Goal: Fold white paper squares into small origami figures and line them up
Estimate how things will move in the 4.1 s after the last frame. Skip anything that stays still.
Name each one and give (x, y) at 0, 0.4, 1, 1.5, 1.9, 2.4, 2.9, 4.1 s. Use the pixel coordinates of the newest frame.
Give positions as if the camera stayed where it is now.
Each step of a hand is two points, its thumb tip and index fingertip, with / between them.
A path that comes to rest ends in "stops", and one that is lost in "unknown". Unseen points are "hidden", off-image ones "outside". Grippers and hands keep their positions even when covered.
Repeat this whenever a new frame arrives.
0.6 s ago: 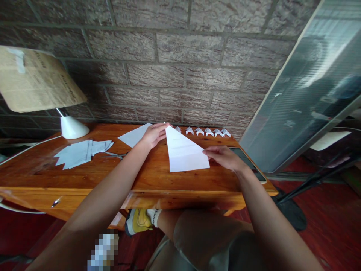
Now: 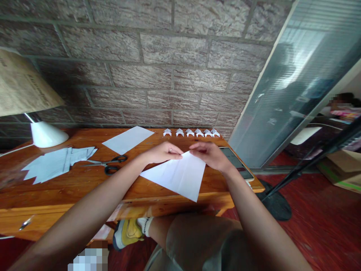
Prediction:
white paper sheet with diagonal fold: (180, 175) (181, 163) (176, 162) (174, 163) (174, 164) (171, 162) (172, 160) (169, 161)
left hand: (183, 158)/(186, 158) (183, 148)/(183, 147) (183, 143)/(182, 144) (183, 146)/(181, 146) unknown
right hand: (191, 152)/(189, 149) (187, 152)/(186, 145) (189, 140)/(181, 143) (181, 146)/(180, 146) (181, 147)/(184, 151) (180, 153)/(178, 155) (179, 151)/(179, 153) (178, 161)/(178, 163)

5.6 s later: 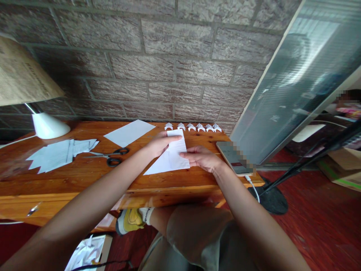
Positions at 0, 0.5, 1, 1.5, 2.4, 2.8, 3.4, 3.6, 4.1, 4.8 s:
white paper sheet with diagonal fold: (172, 156) (172, 169) (173, 167) (172, 170) (168, 156) (163, 143) (176, 151) (176, 151) (175, 147) (177, 170)
left hand: (183, 138)/(182, 137) (186, 141)/(185, 139) (186, 138)/(185, 142) (187, 142)/(187, 143) (174, 126)/(172, 127) (158, 117)/(156, 121) (184, 140)/(182, 131) (184, 140)/(184, 137) (182, 136)/(182, 135) (183, 144)/(182, 140)
right hand: (180, 155)/(177, 157) (179, 150)/(177, 152) (179, 151)/(180, 153) (180, 147)/(179, 151) (176, 148)/(179, 156) (184, 141)/(184, 151) (181, 149)/(178, 150) (182, 147)/(179, 148) (184, 149)/(184, 152) (180, 155)/(182, 157)

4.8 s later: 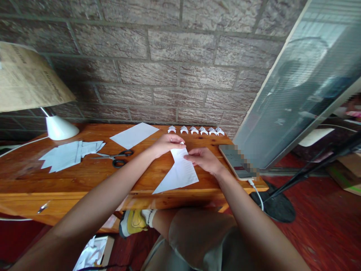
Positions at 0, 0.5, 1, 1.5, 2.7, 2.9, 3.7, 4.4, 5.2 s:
white paper sheet with diagonal fold: (180, 172) (180, 179) (174, 162) (174, 157) (174, 165) (174, 165) (171, 154) (172, 157) (175, 150)
left hand: (186, 147)/(185, 143) (188, 149)/(188, 150) (180, 134)/(179, 137) (175, 131)/(175, 133) (182, 143)/(181, 138) (182, 143)/(181, 140) (173, 129)/(169, 123) (175, 133)/(174, 132) (174, 130)/(174, 132)
right hand: (183, 157)/(185, 160) (185, 149)/(185, 158) (182, 155)/(185, 163) (185, 156)/(186, 162) (182, 152)/(181, 154) (182, 152)/(181, 154) (182, 149)/(181, 153) (182, 150)/(182, 153) (186, 146)/(185, 151)

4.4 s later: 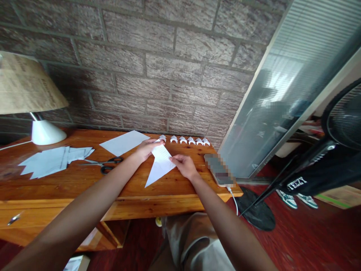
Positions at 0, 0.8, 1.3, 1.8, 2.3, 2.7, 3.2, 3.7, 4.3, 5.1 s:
white paper sheet with diagonal fold: (160, 164) (163, 158) (166, 156) (164, 153) (161, 149) (163, 145) (166, 141) (157, 152) (161, 169) (155, 157)
left hand: (164, 143)/(164, 141) (163, 140)/(164, 141) (170, 151)/(171, 149) (167, 147)/(169, 146) (164, 143)/(165, 142) (165, 144)/(164, 144) (166, 144)/(164, 148) (163, 143)/(163, 141) (166, 148)/(167, 144) (157, 136)/(155, 138)
right hand: (170, 158)/(170, 161) (173, 155)/(173, 159) (170, 141)/(169, 145) (169, 144)/(169, 145) (168, 147)/(168, 149) (168, 147)/(168, 148) (171, 145)/(171, 146) (167, 152)/(166, 154) (166, 150)/(166, 152) (165, 155)/(165, 158)

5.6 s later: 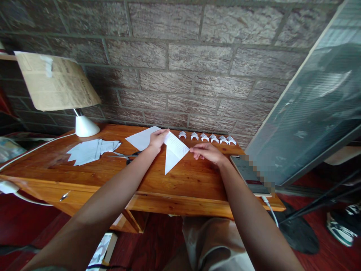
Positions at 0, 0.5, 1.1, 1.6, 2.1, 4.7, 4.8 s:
white paper sheet with diagonal fold: (174, 151) (180, 157) (180, 152) (187, 144) (195, 138) (171, 151) (171, 151)
black-handled scissors: (126, 157) (126, 157) (126, 157) (126, 157) (126, 157) hidden (142, 171)
left hand: (171, 128)/(169, 131) (187, 138)/(185, 132) (186, 138)/(186, 140) (187, 141)/(187, 144) (184, 141)/(184, 145) unknown
right hand: (191, 147)/(192, 152) (188, 146)/(191, 152) (189, 145)/(191, 150) (194, 140)/(193, 146) (202, 135)/(203, 141) (169, 157)/(168, 153) (158, 164)/(158, 160)

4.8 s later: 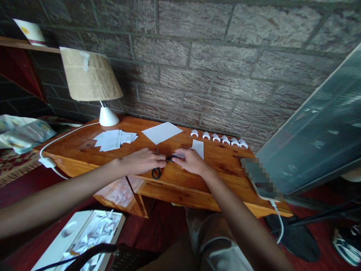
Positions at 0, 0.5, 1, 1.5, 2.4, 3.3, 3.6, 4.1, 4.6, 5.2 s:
black-handled scissors: (160, 163) (176, 159) (218, 165) (214, 167) (212, 172) stops
left hand: (157, 163)/(163, 166) (166, 168)/(171, 166) (193, 161)/(195, 155) (194, 156)/(198, 157) (200, 159)/(198, 160) (201, 163)/(199, 162) (201, 169)/(202, 161) stops
right hand: (173, 158)/(173, 155) (184, 160)/(186, 153) (233, 166)/(232, 159) (219, 167)/(221, 170) (213, 171)/(217, 180) (210, 171)/(214, 178) (211, 173)/(211, 170) (215, 175)/(212, 173) stops

